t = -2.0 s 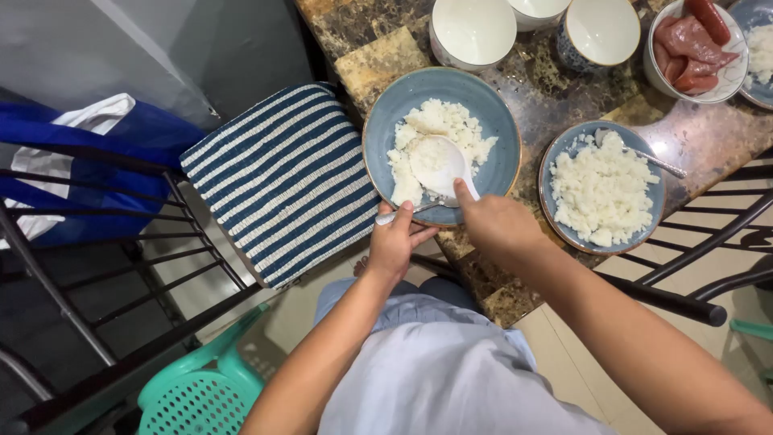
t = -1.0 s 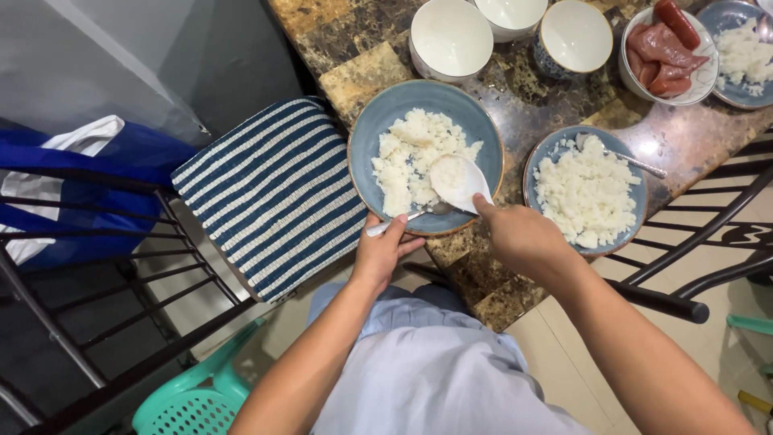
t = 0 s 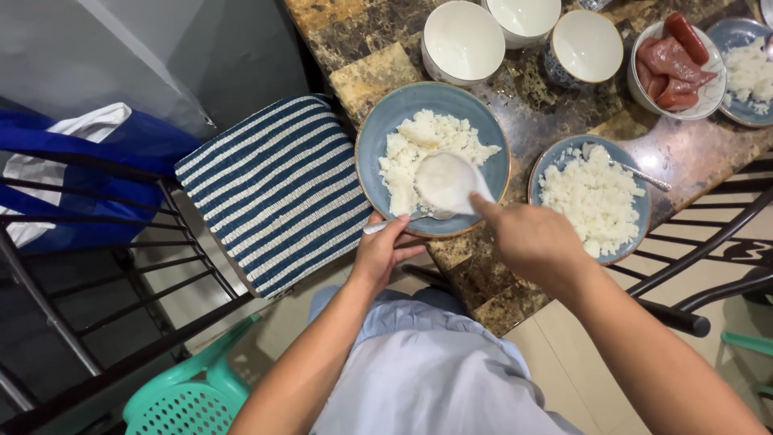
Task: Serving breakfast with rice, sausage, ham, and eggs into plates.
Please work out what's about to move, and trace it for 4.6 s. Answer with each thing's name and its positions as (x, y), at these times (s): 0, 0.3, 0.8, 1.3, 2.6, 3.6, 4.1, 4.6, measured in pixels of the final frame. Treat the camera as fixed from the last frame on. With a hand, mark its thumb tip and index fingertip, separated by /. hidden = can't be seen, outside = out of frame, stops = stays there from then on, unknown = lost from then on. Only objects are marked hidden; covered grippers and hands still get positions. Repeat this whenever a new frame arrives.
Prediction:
white plastic rice paddle: (457, 187) (434, 195) (435, 189) (440, 174) (440, 191) (432, 156) (424, 140) (427, 156)
right hand: (507, 235)/(478, 193) (488, 239)/(454, 204) (478, 218)/(450, 193) (485, 197)/(457, 177) (490, 214)/(461, 199) (461, 181)/(445, 165) (461, 165)/(441, 148) (446, 180)/(447, 172)

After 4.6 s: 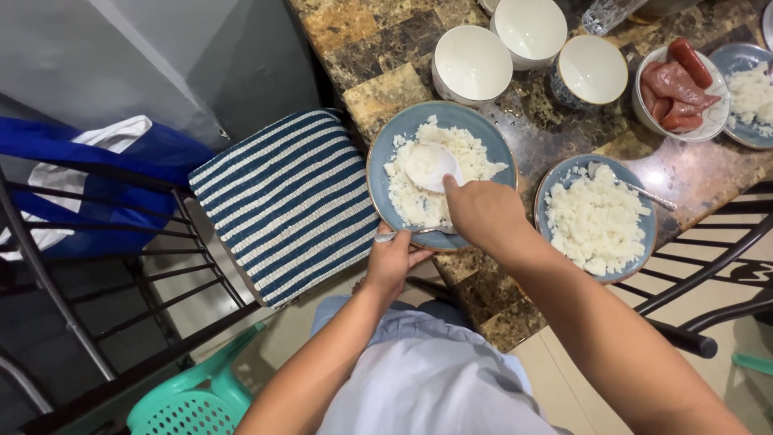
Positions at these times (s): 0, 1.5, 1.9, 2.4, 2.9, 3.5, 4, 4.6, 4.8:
white plastic rice paddle: (437, 170) (453, 145) (443, 154) (482, 169) (466, 171) (442, 155) (480, 178) (498, 195) (492, 212)
left hand: (409, 228)/(410, 211) (406, 227)/(405, 211) (408, 227)/(408, 211) (408, 228)/(407, 212) (410, 232)/(410, 219) (414, 237)/(411, 220) (410, 248)/(415, 236) (415, 262)/(421, 253) (411, 275)/(410, 254)
right hand: (456, 194)/(456, 185) (482, 167)/(466, 156) (472, 175)/(456, 167) (514, 194)/(498, 184) (493, 196)/(482, 188) (468, 177)/(455, 165) (506, 208)/(491, 193) (515, 238)/(504, 217) (509, 253)/(516, 235)

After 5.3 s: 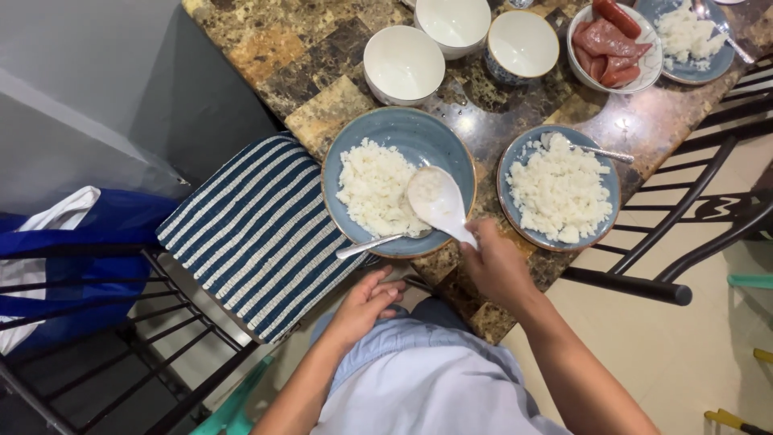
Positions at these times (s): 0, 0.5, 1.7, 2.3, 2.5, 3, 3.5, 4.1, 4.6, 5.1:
white plastic rice paddle: (442, 208) (380, 198) (465, 165) (672, 161) (640, 170) (500, 170) (459, 171) (474, 174) (491, 184) (487, 185)
metal spoon: (380, 240) (380, 240) (380, 240) (380, 240) (380, 240) (405, 233) (423, 203) (425, 191) (423, 200) (401, 201)
left hand: (392, 291)/(391, 269) (417, 302)/(422, 283) (484, 263)/(487, 257) (569, 230)/(547, 217) (485, 238)/(471, 220) (396, 249)/(395, 240) (400, 239)/(407, 215) (413, 235)/(413, 229) (420, 246)/(419, 243) (412, 241)/(411, 245)
right hand: (462, 244)/(471, 228) (406, 247)/(402, 230) (513, 222)/(497, 209) (730, 208)/(697, 200) (699, 210)/(668, 202) (552, 192)/(536, 183) (510, 190)/(500, 181) (518, 193)/(515, 191) (549, 209)/(535, 195) (549, 208)/(529, 187)

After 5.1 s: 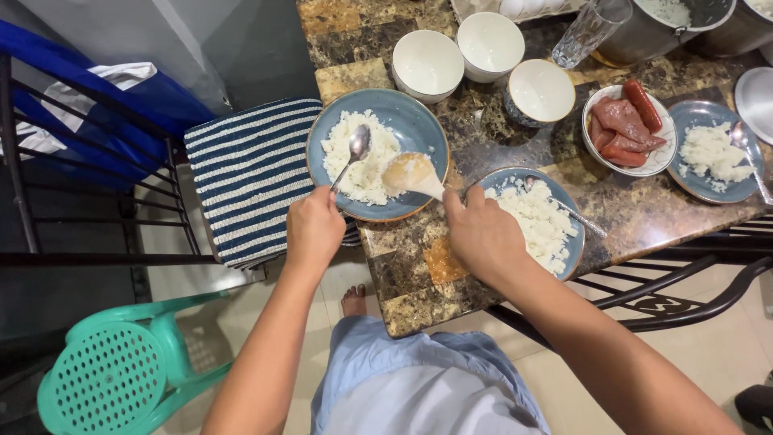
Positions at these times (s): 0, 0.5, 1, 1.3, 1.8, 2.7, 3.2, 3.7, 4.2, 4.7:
white plastic rice paddle: (418, 176) (411, 178) (412, 178) (407, 170) (415, 164) (443, 164) (487, 171) (758, 219) outside outside
metal spoon: (348, 164) (373, 175) (385, 179) (368, 178) (383, 180) (344, 174) (334, 162) stops
left hand: (332, 194)/(332, 200) (348, 211)/(352, 208) (360, 210)/(364, 204) (348, 208)/(350, 206) (362, 215)/(364, 210) (324, 212)/(316, 181) (401, 211)/(387, 172) (658, 253)/(653, 219) (746, 249)/(733, 216) (758, 194)/(736, 163)
right hand: (463, 223)/(455, 197) (454, 214)/(446, 197) (452, 209)/(445, 197) (458, 207)/(449, 193) (449, 191)/(443, 181) (474, 202)/(463, 200) (520, 221)/(502, 215) outside/(758, 270) outside outside

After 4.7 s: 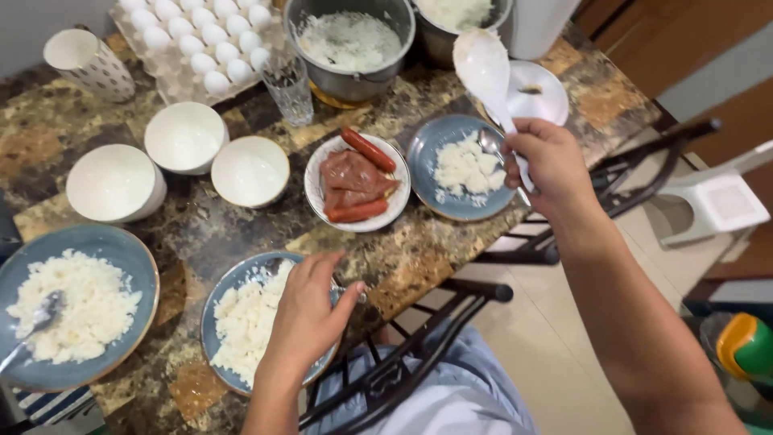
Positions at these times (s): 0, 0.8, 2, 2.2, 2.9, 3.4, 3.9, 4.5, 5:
white plastic rice paddle: (492, 86) (477, 40) hidden hidden hidden hidden hidden hidden hidden
left hand: (358, 285)/(339, 251) (452, 211)/(418, 192) outside outside outside outside outside outside outside
right hand: (510, 137)/(500, 130) (498, 21)/(487, 27) outside outside outside outside outside outside outside

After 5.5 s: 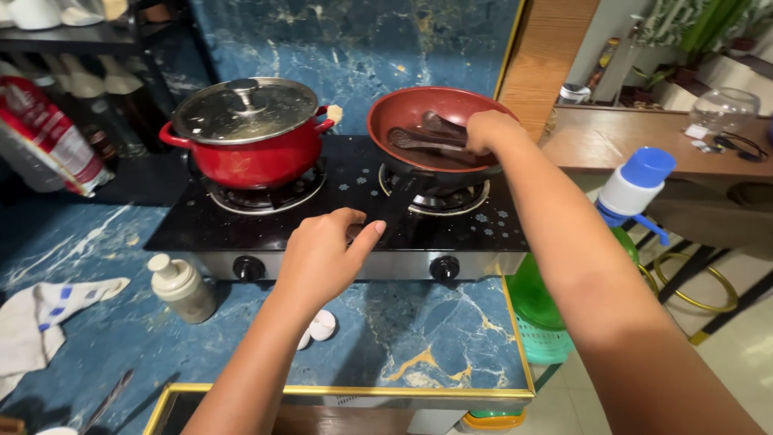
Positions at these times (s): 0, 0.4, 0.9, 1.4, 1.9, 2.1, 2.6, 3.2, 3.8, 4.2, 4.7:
metal tongs with perforated tips: (444, 138) (479, 107) (508, 300) outside outside outside hidden hidden hidden hidden hidden
left hand: (381, 224)/(363, 220) (370, 251)/(353, 239) (347, 407)/(341, 378) outside outside outside outside outside unknown
right hand: (469, 150)/(478, 140) (505, 139)/(521, 128) (502, 374)/(554, 351) outside outside outside unknown

